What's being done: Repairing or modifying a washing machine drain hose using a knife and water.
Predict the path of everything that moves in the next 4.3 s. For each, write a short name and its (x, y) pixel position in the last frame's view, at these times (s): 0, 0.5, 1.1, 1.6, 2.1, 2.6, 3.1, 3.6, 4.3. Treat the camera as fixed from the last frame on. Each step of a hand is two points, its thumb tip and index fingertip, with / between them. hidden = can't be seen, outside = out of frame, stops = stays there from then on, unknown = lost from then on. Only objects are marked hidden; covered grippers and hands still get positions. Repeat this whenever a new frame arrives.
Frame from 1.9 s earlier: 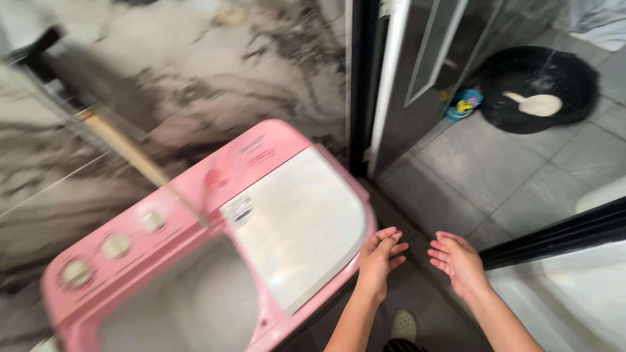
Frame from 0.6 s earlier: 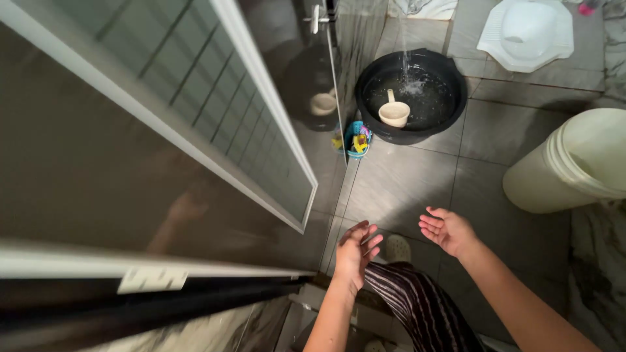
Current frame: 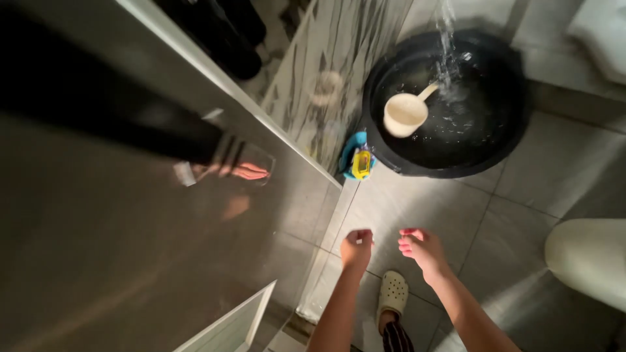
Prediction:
narrow black cleaning brush: hidden (346, 153) (347, 140) (342, 168) (371, 214) (378, 253) outside outside outside
left hand: (370, 232)/(370, 233) (354, 181)/(359, 184) (338, 152)/(340, 152) (329, 181)/(332, 182) (338, 235)/(336, 233) (336, 288)/(337, 282) outside outside outside
right hand: (407, 236)/(402, 233) (387, 202)/(384, 201) (388, 195)/(385, 193) (383, 200)/(379, 198) (365, 224)/(355, 234) (369, 259)/(364, 266) outside outside outside

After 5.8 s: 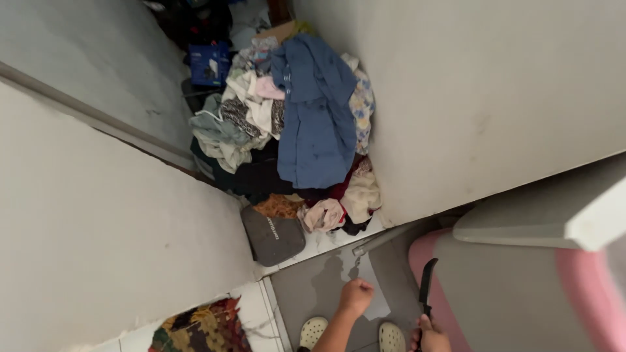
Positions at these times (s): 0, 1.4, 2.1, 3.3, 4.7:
narrow black cleaning brush: (424, 301) (417, 276) (391, 273) (391, 259) (393, 278)
grey corrugated drain hose: (384, 237) (392, 233) (397, 242) (409, 241) (407, 242)
left hand: (372, 288)/(371, 288) (372, 260)/(368, 253) (375, 276)/(374, 268) (380, 255)/(385, 259) (375, 260)/(378, 269)
right hand: (425, 315)/(420, 325) (413, 290)/(414, 289) (401, 284)/(405, 282) (391, 275)/(393, 281) (390, 288)/(391, 289)

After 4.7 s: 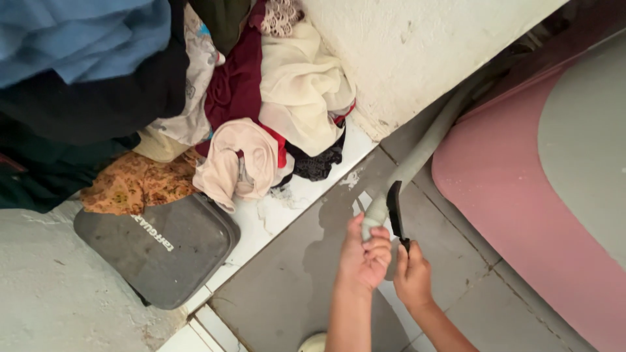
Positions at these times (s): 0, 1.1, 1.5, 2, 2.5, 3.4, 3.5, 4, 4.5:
narrow black cleaning brush: (399, 228) (398, 254) (396, 260) (388, 221) (392, 239) (391, 192) (391, 216) (400, 228) (406, 224)
grey corrugated drain hose: (419, 156) (409, 161) (414, 163) (423, 166) (416, 164) (410, 166) (409, 165) (402, 157) (406, 162)
left hand: (360, 213)/(374, 229) (354, 231)/(365, 246) (352, 229)/(364, 244) (356, 230)/(369, 247) (357, 227)/(369, 241) (384, 227)/(365, 223) (378, 226)/(360, 222) (377, 239)/(368, 231) (376, 242)/(369, 234)
right hand: (401, 248)/(402, 248) (409, 270)/(416, 266) (407, 277)/(417, 279) (397, 244)/(403, 248) (398, 258)/(398, 257) (405, 217)/(412, 223) (407, 251)/(415, 254) (413, 252)/(421, 250) (436, 250)/(440, 252)

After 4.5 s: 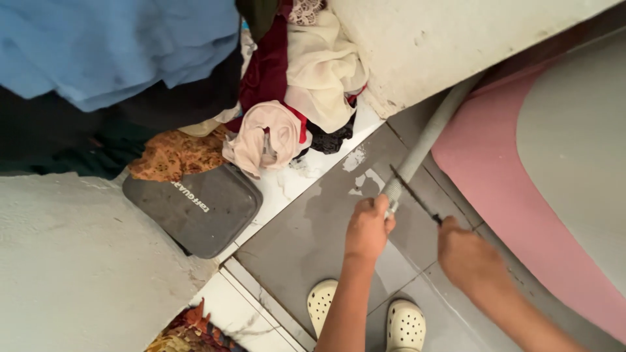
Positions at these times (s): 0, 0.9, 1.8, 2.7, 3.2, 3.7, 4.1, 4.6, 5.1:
narrow black cleaning brush: (421, 200) (439, 165) (433, 221) (473, 214) (467, 227) (454, 207) (448, 216) (443, 276) (459, 269)
grey corrugated drain hose: (428, 139) (443, 139) (446, 151) (452, 142) (444, 136) (450, 138) (448, 139) (447, 139) (443, 136)
left hand: (388, 215)/(382, 207) (395, 154)/(398, 171) (404, 202)/(415, 209) (450, 190)/(426, 197) (450, 198)/(426, 198) (444, 178)/(443, 191) (450, 173)/(452, 183) (455, 173)/(440, 183) (451, 168)/(433, 181)
right hand: (447, 228)/(451, 230) (453, 188)/(448, 195) (440, 243)/(452, 247) (478, 237)/(468, 255) (473, 251)/(463, 268) (462, 239)/(457, 250) (444, 244)/(438, 253) (452, 310)/(457, 311) (479, 300)/(471, 310)

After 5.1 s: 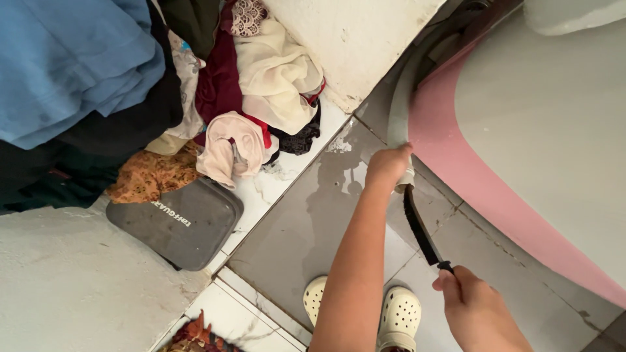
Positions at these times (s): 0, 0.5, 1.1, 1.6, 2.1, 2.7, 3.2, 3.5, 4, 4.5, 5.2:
narrow black cleaning brush: (426, 244) (425, 200) (416, 201) (399, 208) (393, 225) (398, 229) (388, 129) (369, 142) (387, 120) (395, 100) (413, 82)
grey corrugated drain hose: (399, 112) (399, 108) (388, 110) (392, 111) (384, 111) (383, 108) (391, 101) (382, 98) (365, 107) (363, 108) (355, 104)
left hand: (411, 143)/(400, 161) (415, 143)/(402, 161) (400, 141)/(391, 157) (405, 151)/(398, 168) (392, 148)/(384, 163) (386, 149)/(380, 167) (362, 155)/(359, 171) (357, 151)/(355, 158) (346, 139)/(349, 148) (342, 139)/(349, 150) (334, 138)/(337, 145)
right hand: (447, 273)/(445, 286) (436, 221)/(441, 214) (424, 235)/(419, 207) (400, 242)/(402, 225) (396, 234)/(389, 224) (405, 249)/(400, 246) (404, 149)/(407, 147) (384, 165)/(387, 155) (392, 144)/(397, 138) (400, 123)/(407, 125) (430, 27)/(437, 17)

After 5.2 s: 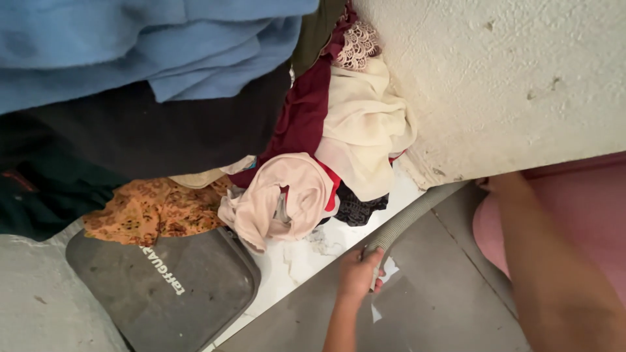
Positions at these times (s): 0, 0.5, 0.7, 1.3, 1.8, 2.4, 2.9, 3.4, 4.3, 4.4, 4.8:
narrow black cleaning brush: (461, 197) (470, 185) (467, 186) (458, 187) (450, 188) (471, 189) (468, 188) (476, 185) (469, 249) (465, 247) (453, 203)
grey corrugated drain hose: (411, 215) (409, 210) (408, 213) (407, 213) (408, 206) (423, 213) (425, 215) (439, 207) (435, 194) (434, 201) (425, 208)
left hand: (381, 250)/(380, 257) (383, 245)/(382, 257) (378, 244)/(378, 256) (378, 242)/(376, 252) (376, 242)/(375, 246) (389, 248)/(396, 264) (391, 258)/(392, 267) (392, 260)/(374, 247) (390, 251)/(384, 227) (394, 254)/(377, 242) (389, 260)/(376, 247)
right hand: (483, 148)/(489, 140) (457, 200)/(475, 196) (467, 182)/(484, 179) (469, 146)/(484, 143) (453, 208)/(461, 203) (463, 209)/(472, 206) (472, 219)/(479, 210) (476, 224)/(484, 215) (471, 269)/(470, 271) (468, 267)/(463, 271) (454, 221)/(460, 226)

